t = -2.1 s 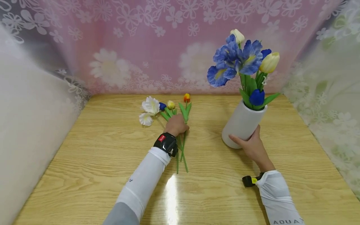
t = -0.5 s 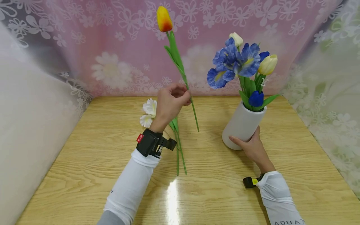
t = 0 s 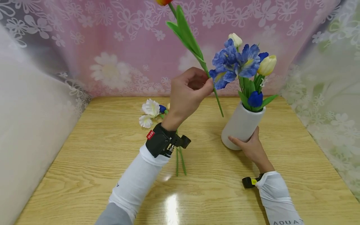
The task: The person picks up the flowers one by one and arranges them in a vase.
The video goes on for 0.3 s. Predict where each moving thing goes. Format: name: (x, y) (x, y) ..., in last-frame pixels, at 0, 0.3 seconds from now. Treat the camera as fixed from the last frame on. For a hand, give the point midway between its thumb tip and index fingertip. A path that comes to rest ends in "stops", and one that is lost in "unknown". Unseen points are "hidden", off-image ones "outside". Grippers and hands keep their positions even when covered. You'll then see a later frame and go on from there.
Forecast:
orange-yellow tulip: (198, 53) (211, 52)
left hand: (213, 82) (227, 78)

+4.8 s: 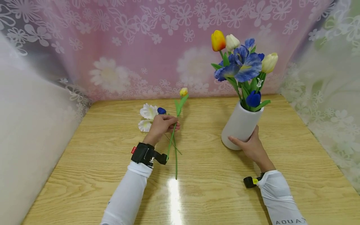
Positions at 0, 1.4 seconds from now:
cream-yellow tulip: (177, 119) (188, 60)
left hand: (181, 119) (204, 73)

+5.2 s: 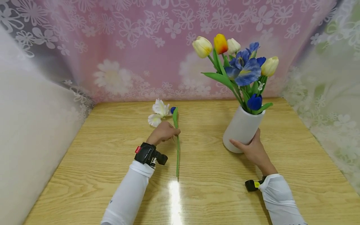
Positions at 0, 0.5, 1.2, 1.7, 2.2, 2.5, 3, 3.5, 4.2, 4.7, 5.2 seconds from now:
dark blue tulip: (177, 136) (175, 121) (165, 85) (182, 64) (217, 63) (223, 66) (229, 76) stops
white iris: (161, 116) (161, 116) (161, 116) (161, 116) (161, 116) (161, 116) (161, 116) (161, 116) (161, 117) (161, 118) (155, 104)
left hand: (180, 135) (177, 123) (178, 101) (200, 86) (226, 81) (232, 84) (235, 114) (200, 126) (168, 133) (167, 133) (165, 118)

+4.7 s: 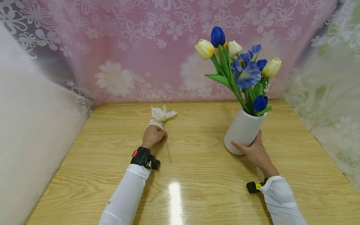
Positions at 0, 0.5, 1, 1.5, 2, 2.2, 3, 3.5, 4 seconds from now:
white iris: (163, 119) (156, 105) (157, 86) (158, 72) (182, 62) (195, 63) (220, 70) (236, 79) (240, 84)
left hand: (168, 134) (167, 119) (167, 106) (175, 97) (205, 90) (217, 89) (237, 93) (243, 102) (217, 128)

